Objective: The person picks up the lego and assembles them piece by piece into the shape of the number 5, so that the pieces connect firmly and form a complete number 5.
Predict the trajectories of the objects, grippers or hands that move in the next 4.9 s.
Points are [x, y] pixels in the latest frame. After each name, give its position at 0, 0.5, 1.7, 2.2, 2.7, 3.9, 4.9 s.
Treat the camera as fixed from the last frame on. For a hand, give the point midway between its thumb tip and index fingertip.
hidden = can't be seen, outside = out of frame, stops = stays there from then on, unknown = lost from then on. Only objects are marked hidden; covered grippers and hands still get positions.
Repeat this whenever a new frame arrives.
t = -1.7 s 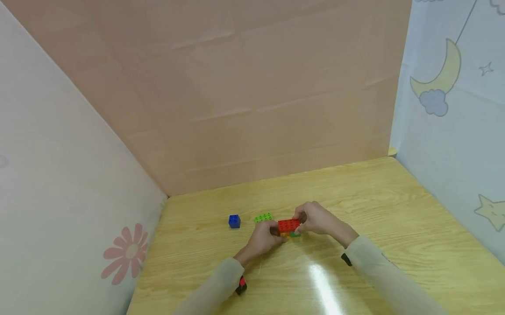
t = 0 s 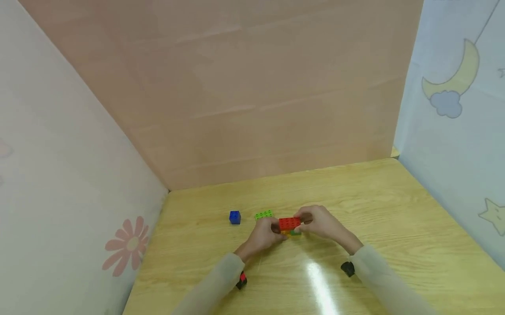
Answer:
left hand: [293, 236] [293, 235] [264, 216] [248, 210] [240, 214] [239, 218] [243, 214]

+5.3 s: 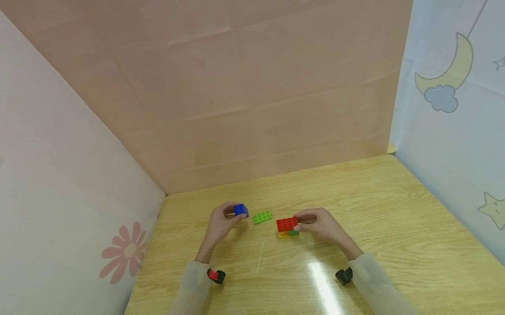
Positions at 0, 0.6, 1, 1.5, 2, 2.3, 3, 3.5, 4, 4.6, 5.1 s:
blue square lego brick: [241, 211] [250, 211] [257, 212] [268, 215] [271, 215] [275, 216] [278, 218] stops
left hand: [246, 212] [257, 213] [265, 215] [275, 217] [280, 218] [283, 219] [287, 221] stops

